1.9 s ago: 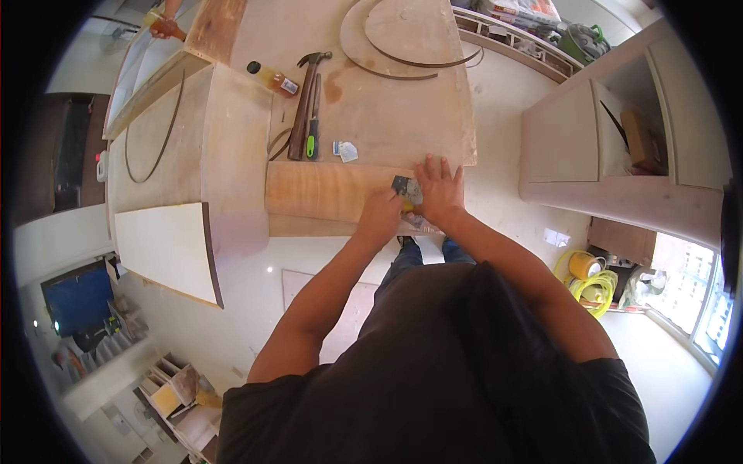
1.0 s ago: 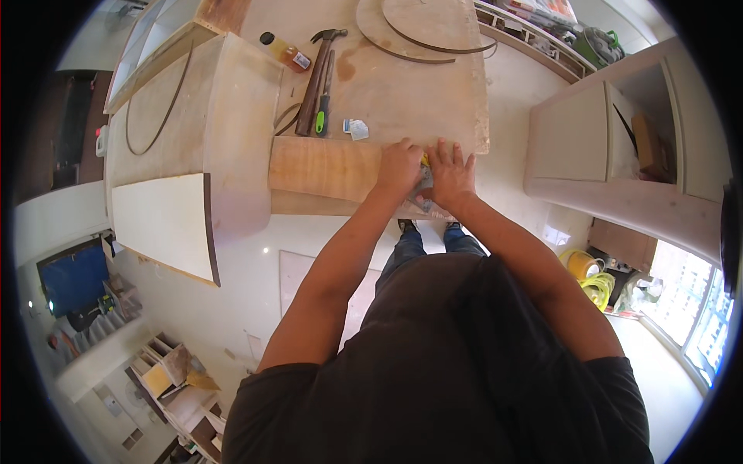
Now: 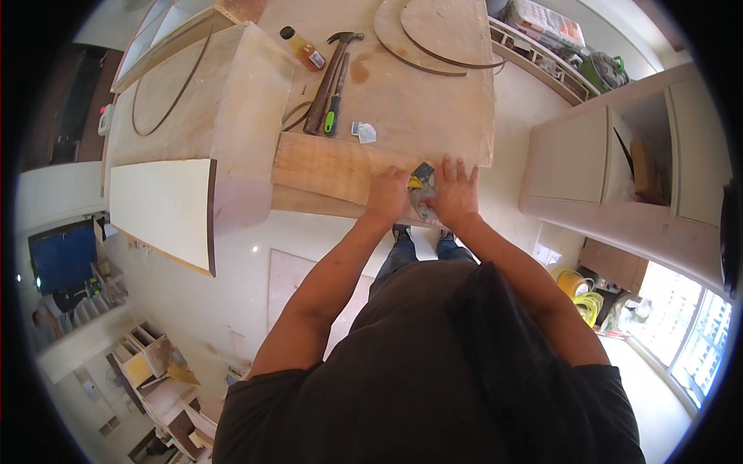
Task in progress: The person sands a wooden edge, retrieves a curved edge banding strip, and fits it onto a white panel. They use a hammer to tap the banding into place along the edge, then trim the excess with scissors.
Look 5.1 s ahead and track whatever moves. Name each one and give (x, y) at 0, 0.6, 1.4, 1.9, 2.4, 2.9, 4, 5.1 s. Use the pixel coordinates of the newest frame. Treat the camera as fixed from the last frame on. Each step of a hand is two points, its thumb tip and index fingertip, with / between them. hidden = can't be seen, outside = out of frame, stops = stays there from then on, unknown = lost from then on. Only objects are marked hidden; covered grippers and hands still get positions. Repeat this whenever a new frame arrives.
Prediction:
metal scraper blade: (425, 189) (424, 205) (417, 193) (415, 188) (413, 179) (411, 181) (419, 179) (426, 188)
yellow sandpaper piece: (414, 182) (432, 172) (414, 162) (358, 179) (410, 197) (402, 185) (417, 183) (427, 167)
left hand: (405, 188)/(406, 184) (424, 175)/(423, 170) (410, 166)/(407, 159) (357, 180)/(353, 179) (402, 201)/(404, 195) (396, 189)/(393, 185) (408, 186)/(407, 185) (421, 173)/(420, 168)
right hand: (424, 208)/(441, 162) (422, 223)/(434, 180) (424, 222)/(430, 181) (428, 171)/(428, 163) (422, 206)/(426, 165) (419, 208)/(424, 167) (420, 204)/(424, 162) (422, 199)/(435, 156)

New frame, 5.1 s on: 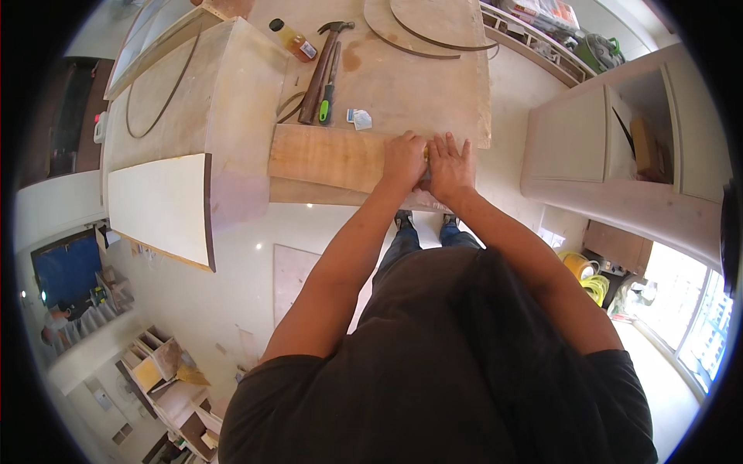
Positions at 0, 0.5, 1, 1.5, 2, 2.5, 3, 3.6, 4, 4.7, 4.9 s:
metal scraper blade: (425, 173) (423, 171) (416, 160) (418, 156) (420, 165) hidden hidden (414, 160) (413, 158) (410, 166) (410, 167)
yellow sandpaper piece: (425, 152) (424, 149) (416, 173) (415, 157) (416, 166) (419, 161) (419, 156) (409, 180) (395, 182) (373, 185) (402, 188)
left hand: (419, 158)/(417, 153) (417, 154)/(416, 150) (411, 176)/(408, 171) (418, 170)/(418, 164) (411, 162)/(410, 163) (415, 161)/(412, 162) (413, 158)/(412, 158) (407, 183)/(403, 182) (410, 194)/(413, 190) (370, 186)/(371, 182) (399, 186)/(397, 186)

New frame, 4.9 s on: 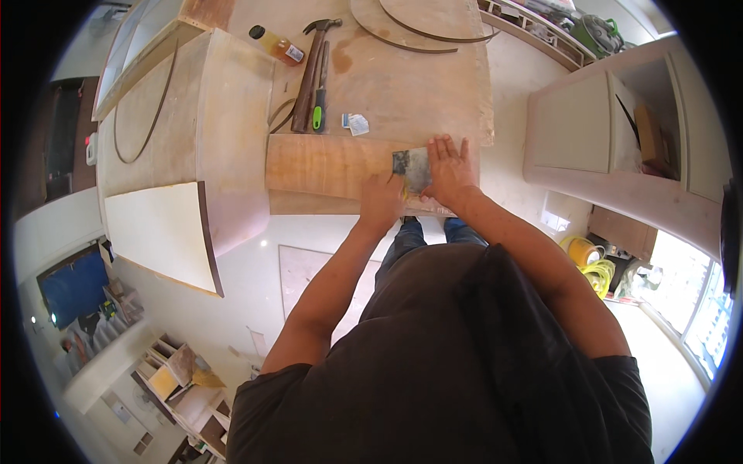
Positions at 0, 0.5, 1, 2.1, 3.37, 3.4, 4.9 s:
metal scraper blade: (411, 168) (411, 170) (416, 171) (542, 152) hidden hidden (616, 110)
yellow sandpaper piece: (404, 191) (391, 209) (361, 168) (361, 168) hidden hidden hidden
left hand: (400, 189)/(398, 189) (386, 204)/(384, 203) (386, 173)/(378, 169) (533, 182)/(526, 182) (625, 106)/(623, 106) (625, 106)/(623, 106) (608, 100)/(605, 100)

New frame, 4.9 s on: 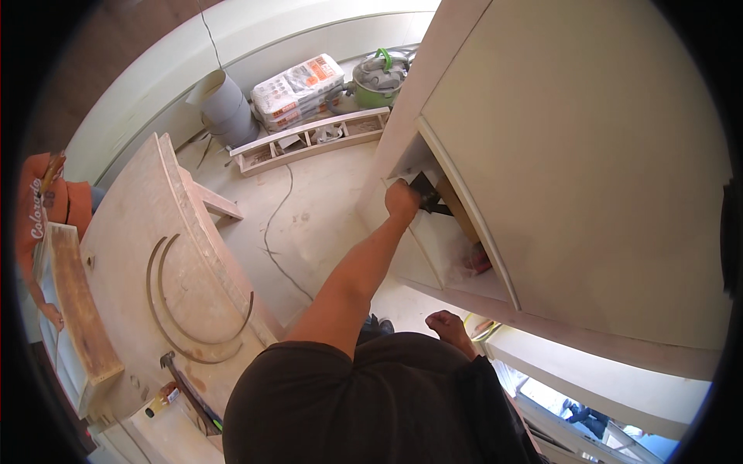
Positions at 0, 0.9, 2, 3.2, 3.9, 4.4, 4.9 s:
left hand: (408, 190)/(406, 190) (451, 284)/(439, 259) (266, 424)/(261, 422) (298, 433)/(271, 435) (301, 396)/(299, 372) (361, 401)/(313, 404) (280, 426)/(278, 392)
right hand: (426, 320)/(428, 320) (424, 293)/(412, 290) (388, 317)/(371, 328) (306, 401)/(300, 390) (313, 437)/(280, 416) (284, 382)/(278, 404) (337, 442)/(294, 432)

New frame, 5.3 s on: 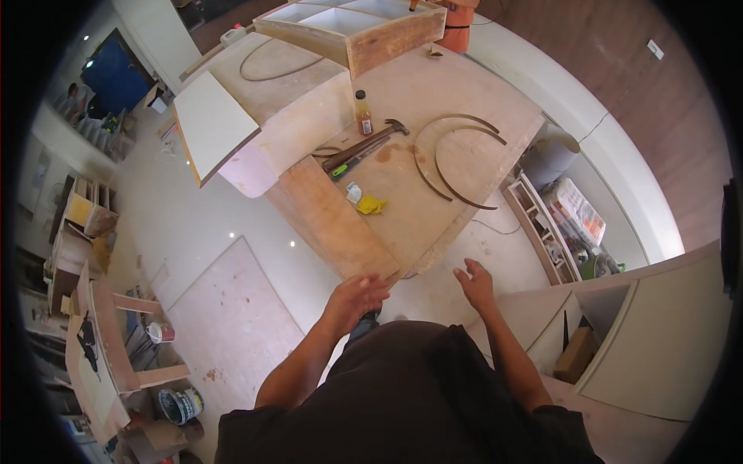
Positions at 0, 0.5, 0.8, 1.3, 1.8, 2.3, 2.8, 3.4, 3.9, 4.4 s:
left hand: (364, 279)/(377, 274) (335, 376)/(330, 386) (332, 373)/(319, 373) (352, 298)/(341, 295) (350, 316)/(337, 307) (427, 282)/(445, 256) (445, 288)/(442, 279) (468, 319)/(492, 302) (407, 296)/(405, 272) (347, 317)/(338, 304)
right hand: (454, 270)/(465, 261) (466, 315)/(473, 316) (453, 312)/(456, 316) (482, 324)/(458, 318) (485, 451)/outside (485, 336)/(482, 322) (489, 303)/(482, 292) (580, 284)/(497, 240) (453, 275)/(453, 269) (492, 203)/(485, 207)

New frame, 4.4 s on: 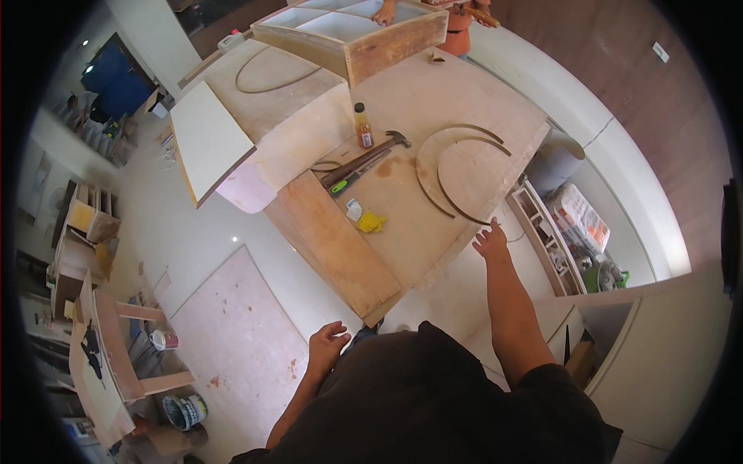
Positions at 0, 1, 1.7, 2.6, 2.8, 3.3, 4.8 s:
curved brown edge banding strip: (438, 166) (471, 268) (297, 364) (178, 332) (158, 293) (155, 209) (161, 135)
left hand: (348, 336)/(339, 322) (379, 329)/(371, 314) (378, 356)/(376, 327) (202, 314)/(200, 305) (181, 283)/(177, 275) (160, 217)/(161, 213) (167, 138)/(172, 133)
right hand: (494, 217)/(488, 220) (603, 264)/(610, 253) (356, 347)/(359, 326) (191, 324)/(184, 298) (176, 295)/(169, 266) (176, 244)/(170, 214) (172, 159)/(172, 150)

